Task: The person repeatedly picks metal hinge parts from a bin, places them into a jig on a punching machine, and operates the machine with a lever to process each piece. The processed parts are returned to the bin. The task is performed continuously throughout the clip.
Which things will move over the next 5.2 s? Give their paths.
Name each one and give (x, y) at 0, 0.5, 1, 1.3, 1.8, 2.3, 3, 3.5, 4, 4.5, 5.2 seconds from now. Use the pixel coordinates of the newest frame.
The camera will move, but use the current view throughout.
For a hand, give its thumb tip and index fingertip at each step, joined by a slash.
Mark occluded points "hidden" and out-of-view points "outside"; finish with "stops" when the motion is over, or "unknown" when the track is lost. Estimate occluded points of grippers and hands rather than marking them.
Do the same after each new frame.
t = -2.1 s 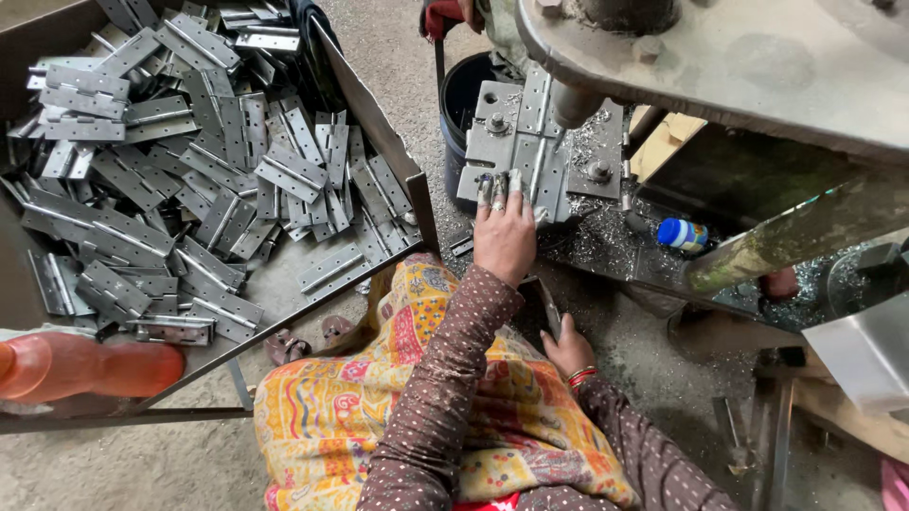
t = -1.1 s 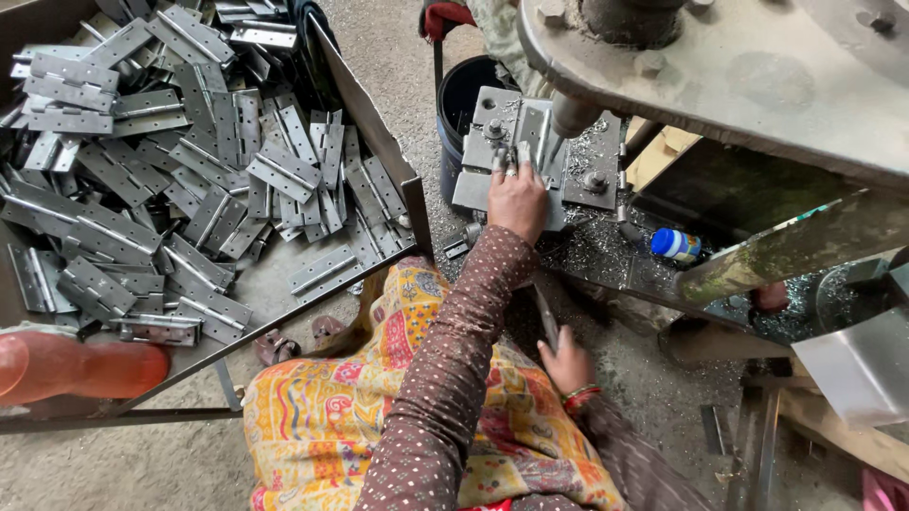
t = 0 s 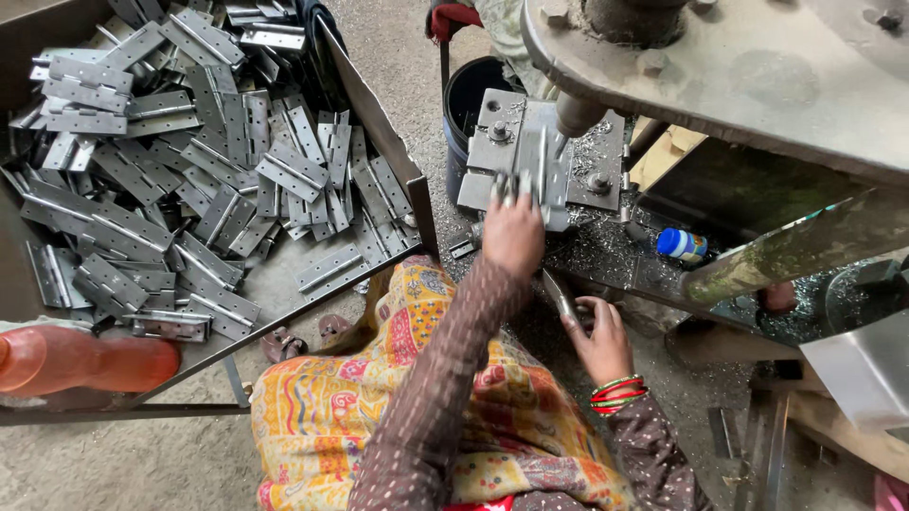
metal machine lever: (561, 301) (565, 308) (564, 307) (563, 308) (562, 329) (554, 323) (560, 324) (558, 320) (586, 301) (589, 292) (579, 292)
steel hinge with holes: (541, 163) (549, 203) (528, 194) (542, 189) (540, 199) (540, 169) (546, 151) (543, 128) stops
steel hinge with holes: hidden hidden hidden hidden hidden hidden hidden hidden hidden (335, 210) (297, 267)
left hand: (532, 216)/(531, 214) (560, 230)/(556, 220) (536, 234)/(507, 214) (536, 219)/(530, 206) (530, 226)/(526, 208) (528, 211)/(523, 197) (531, 203)/(529, 187) (539, 182)/(536, 171) (376, 229)/(354, 216) (343, 218)/(344, 220) (266, 282)/(267, 266)
right hand: (568, 319)/(585, 303) (571, 322)/(586, 308) (569, 322)/(584, 308) (565, 328)/(582, 314) (552, 353)/(577, 339) (543, 345)/(564, 334) (550, 349)/(574, 333) (547, 339)/(566, 335) (578, 324)/(599, 314) (575, 313)/(597, 302) (566, 306)/(589, 291)

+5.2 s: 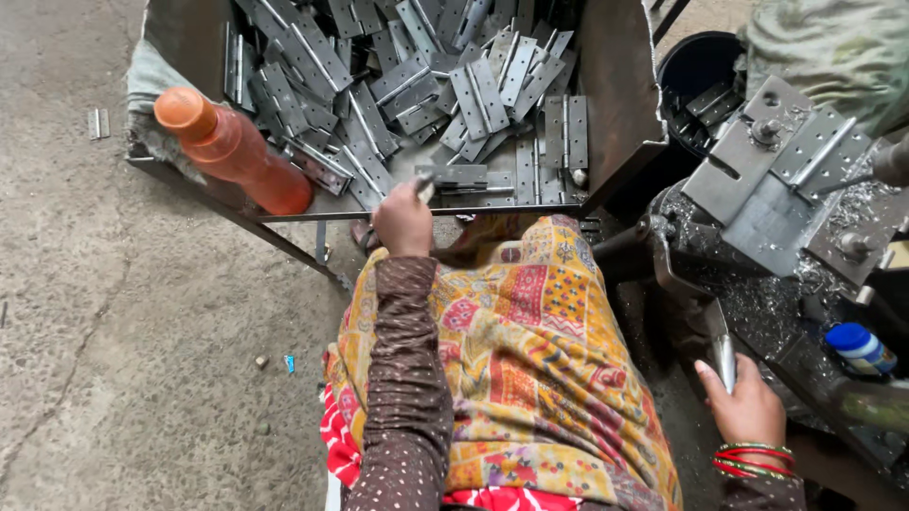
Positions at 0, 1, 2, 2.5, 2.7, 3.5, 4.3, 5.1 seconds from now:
metal machine lever: (723, 352) (721, 352) (699, 355) (689, 354) (688, 351) (668, 347) (651, 351) (673, 353)
steel hinge with holes: (453, 179) (462, 180) (571, 201) (775, 246) (769, 237) (784, 192) (803, 180) (812, 170)
left hand: (419, 179)/(426, 163) (444, 188)/(424, 170) (543, 217)/(536, 202) (715, 290)/(713, 254) (733, 274)/(738, 252) (745, 227)/(750, 204) (749, 228)/(755, 209) (748, 223)/(747, 218)
right hand: (703, 358)/(730, 355) (700, 366)/(725, 362) (679, 369)/(706, 364) (669, 371)/(700, 372) (669, 373)/(702, 368) (651, 371)/(677, 373) (633, 365)/(653, 370) (653, 377)/(679, 378)

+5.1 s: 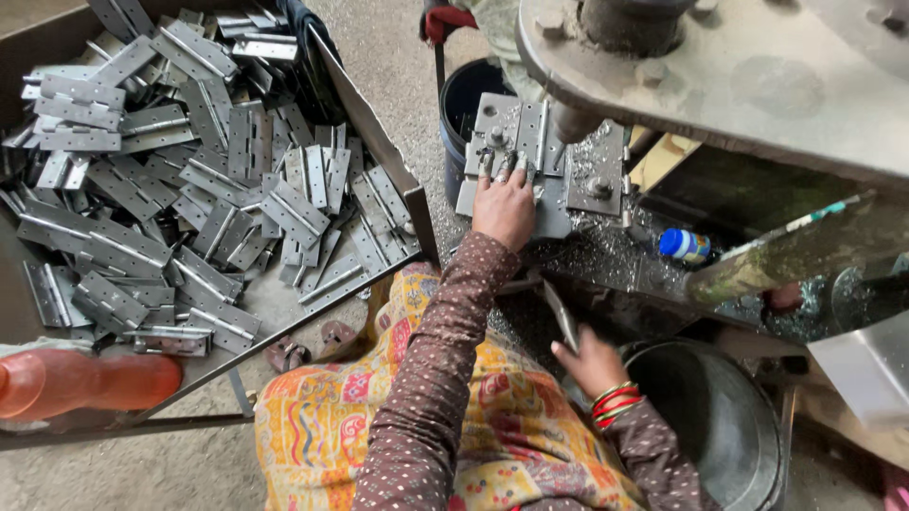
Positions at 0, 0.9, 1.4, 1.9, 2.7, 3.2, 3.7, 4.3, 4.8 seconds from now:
steel hinge with holes: (540, 138) (542, 230) (496, 204) (515, 198) (529, 194) (533, 173) (540, 152) (543, 141) (537, 137)
left hand: (525, 197)/(525, 192) (531, 257)/(536, 238) (543, 222)/(536, 207) (541, 249)/(530, 217) (529, 237)/(524, 223) (528, 212)/(519, 202) (530, 201)/(527, 196) (529, 186)/(528, 185) (505, 221)/(505, 195)

